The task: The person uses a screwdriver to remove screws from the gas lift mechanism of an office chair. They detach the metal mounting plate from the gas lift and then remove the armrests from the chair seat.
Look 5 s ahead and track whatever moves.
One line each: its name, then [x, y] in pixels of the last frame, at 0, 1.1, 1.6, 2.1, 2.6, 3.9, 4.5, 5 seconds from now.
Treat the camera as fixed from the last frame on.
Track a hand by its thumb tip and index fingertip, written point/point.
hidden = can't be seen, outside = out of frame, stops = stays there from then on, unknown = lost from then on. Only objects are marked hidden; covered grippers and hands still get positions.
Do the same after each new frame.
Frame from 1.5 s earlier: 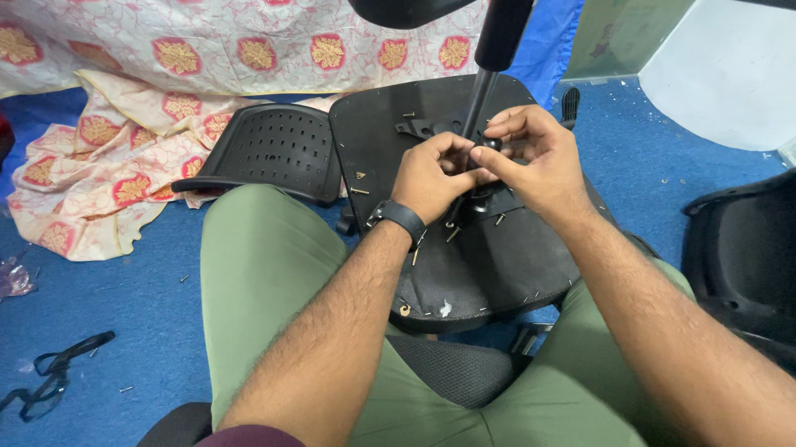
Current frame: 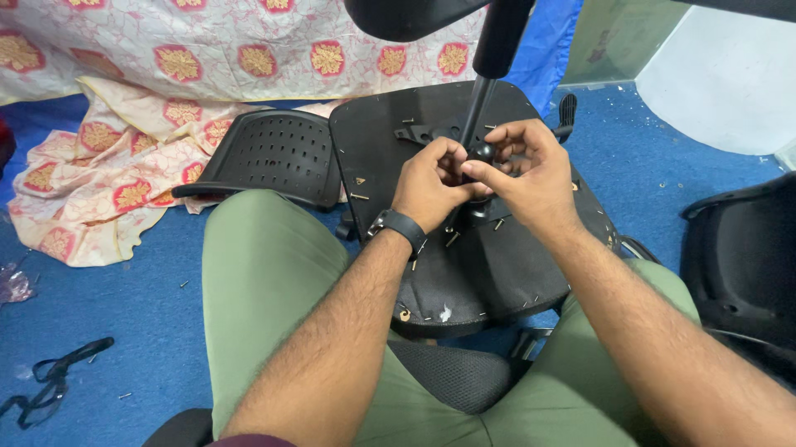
left hand: [485, 191]/[467, 167] [478, 178]/[478, 148] [483, 179]/[479, 151] [486, 189]/[481, 158] [484, 184]/[477, 151] [486, 175]/[478, 147] [483, 185]/[469, 156] [483, 188]/[472, 157]

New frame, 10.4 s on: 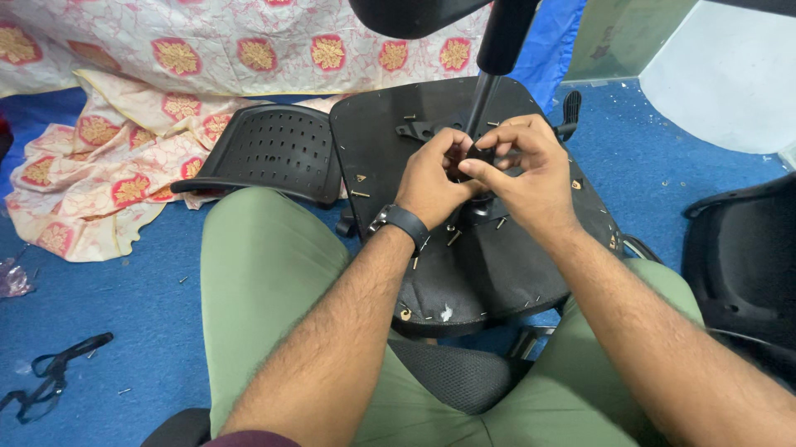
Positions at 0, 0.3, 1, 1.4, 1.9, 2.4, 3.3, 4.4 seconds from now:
black-handled screwdriver: [473, 170] [478, 166] [472, 173] [472, 168] [482, 175] [514, 185] stops
left hand: [488, 182]/[475, 151] [487, 176]/[484, 137] [483, 184]/[471, 154] [483, 189]/[473, 149] [431, 208]/[439, 192] [440, 211]/[434, 208] [447, 224]/[445, 215] [452, 228]/[452, 214]
right hand: [469, 165]/[483, 145] [485, 157]/[496, 130] [468, 171]/[485, 144] [463, 178]/[487, 138] [494, 166]/[508, 125] [513, 171]/[542, 155] [511, 175]/[539, 157] [513, 178]/[540, 160]

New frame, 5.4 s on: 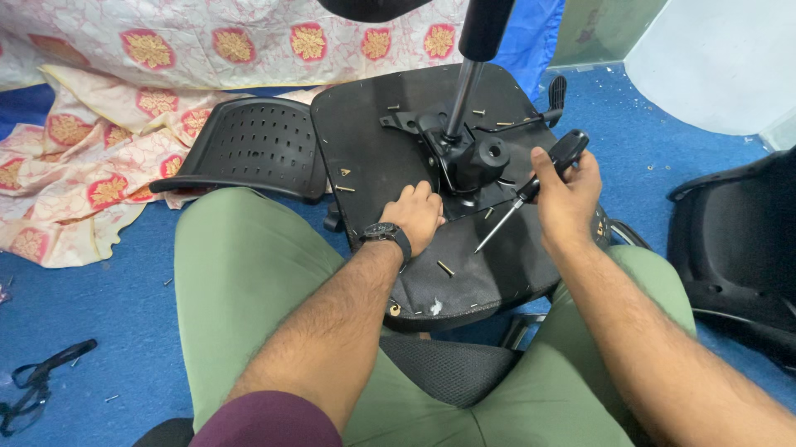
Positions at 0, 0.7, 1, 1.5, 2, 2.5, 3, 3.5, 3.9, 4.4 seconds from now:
black-handled screwdriver: [532, 189] [512, 211] [509, 219] [502, 236] [500, 236] [510, 246] [483, 257] [487, 256] [515, 236] [519, 233]
chair base with gas lift and mounting plate: [461, 97] [461, 97] [461, 97] [461, 97] [461, 97] [461, 97] [461, 97] [461, 97] [468, 112] [487, 93]
left hand: [445, 221]/[435, 215] [446, 199]/[438, 193] [445, 215]/[447, 207] [454, 258]/[455, 248] [422, 203]/[427, 195] [375, 207]/[368, 190] [384, 193]/[387, 193] [422, 219]/[421, 208] [451, 171]/[429, 142] [490, 121]/[476, 119]
right hand: [537, 152]/[553, 155] [510, 177]/[517, 180] [504, 180]/[510, 185] [486, 212]/[487, 204] [485, 220]/[509, 189] [490, 225]/[495, 220] [445, 235]/[458, 221] [459, 231]/[474, 223] [490, 201]/[506, 195] [501, 188]/[513, 187]

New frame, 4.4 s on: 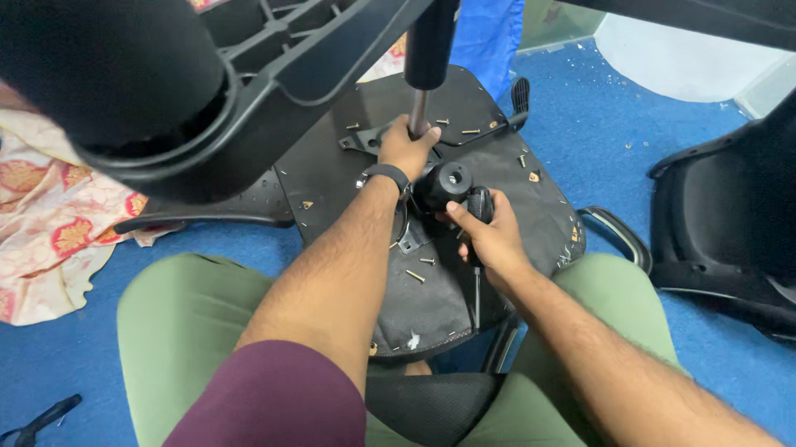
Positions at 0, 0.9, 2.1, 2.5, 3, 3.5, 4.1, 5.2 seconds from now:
black-handled screwdriver: [478, 248] [487, 245] [256, 317] [286, 283] [299, 273] [318, 277] [345, 274] [446, 265]
chair base with gas lift and mounting plate: [419, 112] [408, 78] [103, 248] [63, 278] [22, 333] outside outside outside
left hand: [437, 131]/[424, 129] [433, 81]/[427, 105] [183, 143]/[202, 146] [104, 236]/[119, 227] [96, 334]/[101, 318] [65, 339]/[59, 319] [113, 385]/[104, 359] [412, 313]/[403, 270]
right hand: [452, 204]/[466, 200] [480, 192]/[475, 160] [193, 333]/[218, 278] [216, 269]/[239, 251] [235, 248]/[266, 240] [253, 242]/[281, 237] [288, 233]/[309, 230] [422, 238]/[426, 234]

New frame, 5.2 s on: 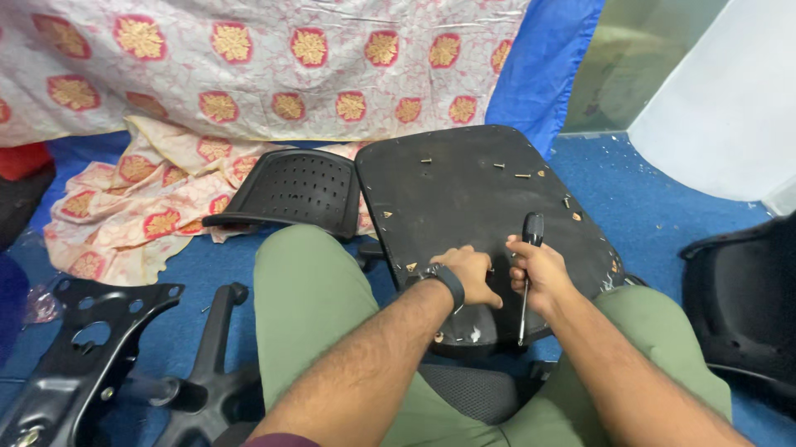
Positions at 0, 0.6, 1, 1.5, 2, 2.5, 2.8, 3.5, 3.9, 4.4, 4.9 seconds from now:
black-handled screwdriver: [529, 271] [513, 260] [561, 274] [633, 360] [626, 386] [649, 386] [649, 386] [648, 391] [650, 393] [686, 374] [669, 271]
black loop armrest with silver trim: hidden hidden hidden [726, 397] [726, 397] [726, 397] [726, 397] [736, 386] [742, 384] outside [731, 404]
left hand: [497, 306]/[486, 269] [531, 248]/[521, 243] [579, 271]/[571, 270] [651, 365]/[645, 369] [642, 384]/[641, 392] [667, 392]/[668, 396] [668, 391]/[667, 396] [668, 394]/[661, 393] [672, 397]/[666, 398] [722, 378]/[705, 383] [702, 257]/[683, 262]
right hand: [510, 244]/[512, 241] [542, 232]/[532, 232] [592, 264]/[591, 262] [640, 391]/[627, 384] [578, 444]/[580, 442] outside outside outside outside outside [650, 431]/[642, 435]

